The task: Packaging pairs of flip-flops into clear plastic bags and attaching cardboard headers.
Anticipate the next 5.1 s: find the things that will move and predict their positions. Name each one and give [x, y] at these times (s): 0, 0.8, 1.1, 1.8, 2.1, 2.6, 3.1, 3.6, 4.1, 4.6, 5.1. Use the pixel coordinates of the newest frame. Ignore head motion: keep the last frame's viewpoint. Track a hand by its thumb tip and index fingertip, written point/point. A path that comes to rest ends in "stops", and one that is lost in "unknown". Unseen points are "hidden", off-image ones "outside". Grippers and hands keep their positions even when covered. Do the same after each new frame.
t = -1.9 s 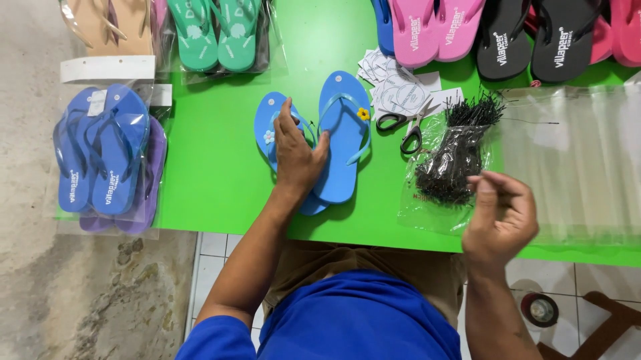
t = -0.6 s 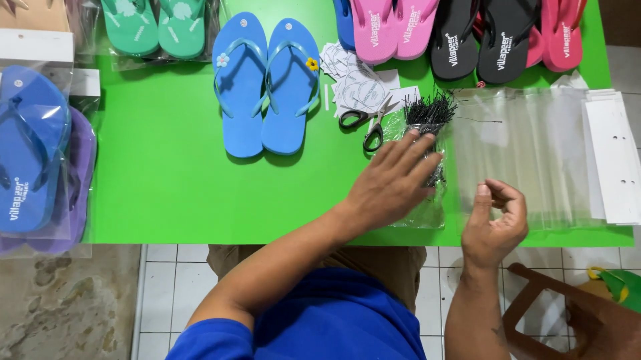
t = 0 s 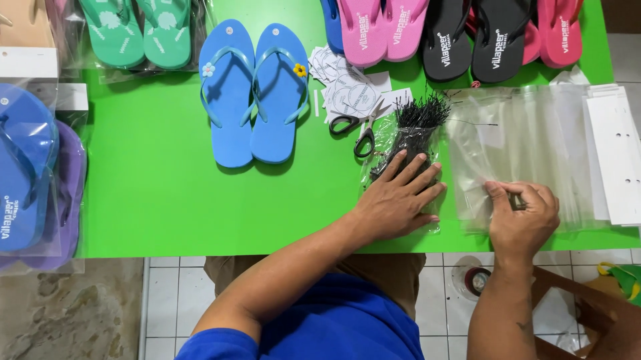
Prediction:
pair of light blue flip-flops with flowers: [254, 94] [254, 94] [254, 94] [254, 94] [254, 94] [254, 94] [254, 94] [260, 87] [253, 70] [267, 25] [298, 101]
clear plastic bag with white header: [541, 158] [478, 162] [435, 161] [348, 133] [288, 159] [227, 173] stops
left hand: [439, 221]/[443, 185] [420, 151]/[424, 150] [391, 163]/[400, 156] [216, 120]/[235, 119] [159, 134]/[169, 171] [135, 119]/[89, 116] [237, 82]/[206, 100] [234, 80]/[222, 74] [229, 62]/[212, 49] [214, 20]/outside [284, 149]/[261, 116]
right hand: [489, 181]/[501, 186] [416, 188]/[428, 180] [477, 157]/[531, 137] [450, 118]/[445, 130] [385, 133]/[394, 162] [320, 132]/[340, 129] [262, 154]/[275, 117] [268, 140]/[288, 129] [299, 87]/[313, 81] [322, 27]/[348, 55] [304, 105]/[329, 85]

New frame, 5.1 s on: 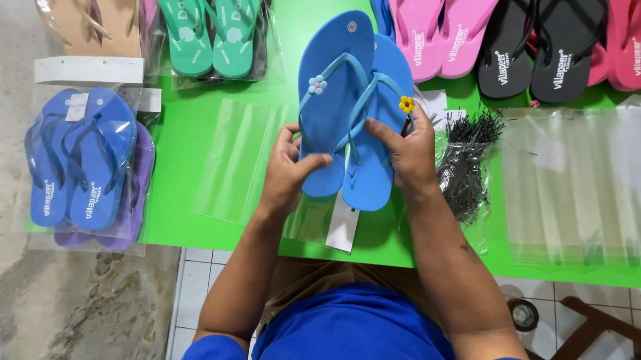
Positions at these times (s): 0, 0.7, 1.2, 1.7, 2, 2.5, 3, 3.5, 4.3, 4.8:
pair of light blue flip-flops with flowers: [354, 115] [358, 117] [353, 117] [350, 120] [337, 169] [353, 200] [389, 196] [516, 168] [456, 191] [447, 175]
left hand: [335, 159]/[315, 127] [351, 177]/[332, 169] [355, 175]/[332, 168] [355, 189]/[331, 181] [316, 231]/[297, 212] [315, 255]/[304, 231] [327, 237]/[325, 210] [382, 192]/[357, 162] [338, 184]/[337, 160] [341, 183]/[341, 157]
right hand: [359, 119]/[383, 101] [375, 109]/[398, 94] [373, 110]/[393, 95] [388, 102]/[392, 91] [403, 115]/[386, 133] [378, 154]/[366, 144] [434, 158]/[414, 151] [602, 164]/[608, 137] [522, 175]/[509, 170] [495, 150]/[489, 156]

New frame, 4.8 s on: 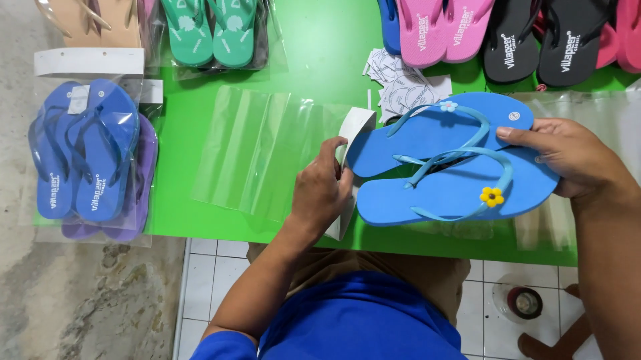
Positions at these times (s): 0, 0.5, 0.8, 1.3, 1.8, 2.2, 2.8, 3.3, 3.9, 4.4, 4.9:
pair of light blue flip-flops with flowers: [451, 160] [433, 166] [402, 177] [369, 173] [365, 174] [356, 177] [352, 166] [348, 164] [337, 153] [341, 140] [335, 138]
clear plastic bag with white header: [278, 160] [277, 166] [286, 171] [282, 164] [285, 160] [279, 162] [289, 145] [287, 143] [293, 145] [306, 123] [307, 124]
left hand: [344, 170]/[343, 143] [344, 171]/[345, 144] [360, 170]/[360, 138] [357, 161]/[356, 126] [362, 162]/[364, 129] [366, 171]/[370, 141] [329, 210]/[328, 182] [319, 208]/[318, 185] [367, 219]/[347, 188] [362, 155]/[369, 119] [362, 152]/[373, 123]
right hand: [500, 134]/[493, 140] [492, 145]/[484, 135] [456, 162]/[447, 148] [415, 148]/[412, 154] [417, 147]/[406, 158] [400, 159]/[394, 169] [409, 161]/[407, 172] [407, 159]/[403, 168] [390, 155]/[388, 160] [384, 166]/[387, 166] [390, 158]/[383, 164]

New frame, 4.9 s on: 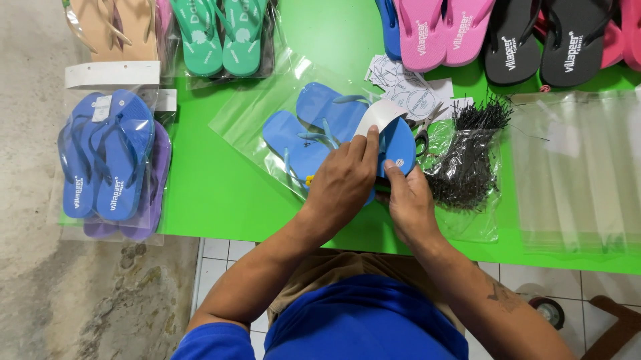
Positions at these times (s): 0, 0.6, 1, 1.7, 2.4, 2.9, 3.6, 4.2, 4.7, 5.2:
pair of light blue flip-flops with flowers: [337, 144] [329, 146] [321, 149] [306, 152] [305, 159] [297, 164] [288, 161] stops
clear plastic bag with white header: [311, 131] [311, 140] [319, 148] [317, 161] [315, 164] [312, 170] [309, 169] [305, 169] stops
left hand: [361, 157]/[371, 128] [360, 158]/[366, 131] [361, 194]/[368, 165] [357, 212]/[370, 187] [363, 216]/[377, 189] [364, 215]/[377, 187] [329, 197]/[297, 171] [332, 200]/[289, 166] [334, 185]/[292, 150] [388, 110]/[389, 105]
right hand: [390, 162]/[384, 169] [380, 170]/[370, 177] [382, 162]/[382, 175] [341, 169]/[372, 182] [347, 189]/[352, 185] [346, 173]/[359, 155] [330, 181]/[355, 145] [327, 191]/[351, 147] [424, 181]/[421, 169] [520, 177]/[516, 178]

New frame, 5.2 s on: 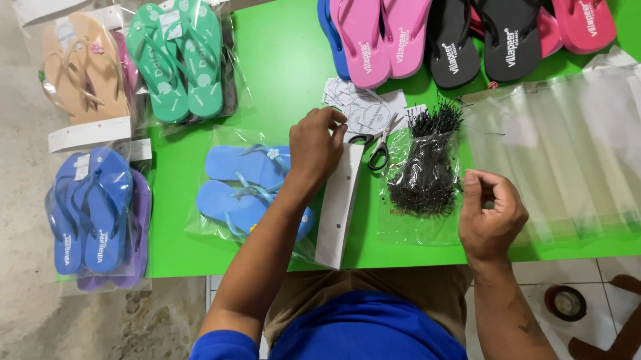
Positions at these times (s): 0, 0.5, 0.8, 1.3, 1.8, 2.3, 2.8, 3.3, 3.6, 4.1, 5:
small white paper label with round logo: hidden hidden [372, 110] [338, 124] [331, 186] [329, 206] [326, 219] [360, 212] [376, 206] [314, 197] [297, 197]
left hand: [343, 127]/[344, 122] [378, 125]/[354, 110] [377, 124]/[364, 118] [336, 132]/[336, 112] [326, 196]/[316, 177] [322, 192]/[316, 171] [331, 203]/[317, 164] [346, 240]/[316, 207] [323, 246]/[319, 215] [324, 251]/[319, 223] [352, 263]/[325, 228]
right hand: [472, 174]/[471, 175] [469, 170]/[469, 174] [470, 171]/[469, 175] [470, 176]/[471, 180] [435, 190]/[436, 191] [340, 206]/[343, 207] [337, 207]/[337, 206] [375, 205]/[375, 202] [390, 205]/[393, 205] [337, 198]/[340, 202] [346, 175]/[339, 188]

